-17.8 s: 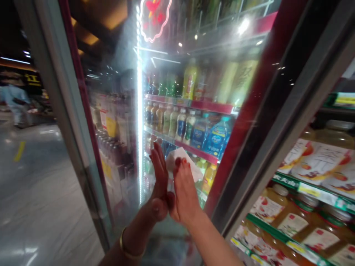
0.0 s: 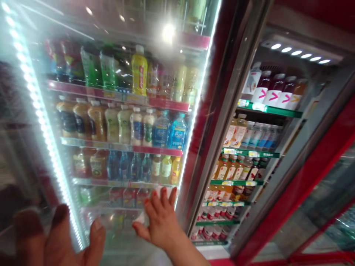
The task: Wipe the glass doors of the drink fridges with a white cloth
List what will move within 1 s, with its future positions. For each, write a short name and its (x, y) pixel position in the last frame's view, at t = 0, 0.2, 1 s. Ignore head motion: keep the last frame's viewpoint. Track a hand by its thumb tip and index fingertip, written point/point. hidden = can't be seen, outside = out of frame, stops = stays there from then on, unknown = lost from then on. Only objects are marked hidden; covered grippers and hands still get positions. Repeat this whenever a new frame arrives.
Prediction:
white cloth: (156, 207) (189, 167) (175, 186)
right hand: (142, 212)/(150, 188) (170, 178)/(191, 163) (157, 191)/(172, 171)

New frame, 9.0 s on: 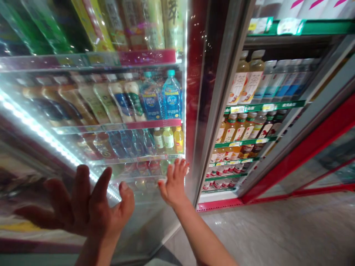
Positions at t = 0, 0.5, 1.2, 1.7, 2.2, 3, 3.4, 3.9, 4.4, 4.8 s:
white cloth: (179, 169) (173, 173) (97, 156) (91, 195) (56, 172) (52, 135) (13, 121) (85, 128) (107, 163) (119, 185)
right hand: (161, 178)/(172, 163) (153, 179)/(158, 166) (92, 181)/(41, 180) (86, 209)/(47, 223) (58, 211)/outside (159, 144)/(160, 128) (169, 137)/(168, 123) (169, 137)/(168, 123) (171, 139)/(169, 125) (173, 140)/(172, 125)

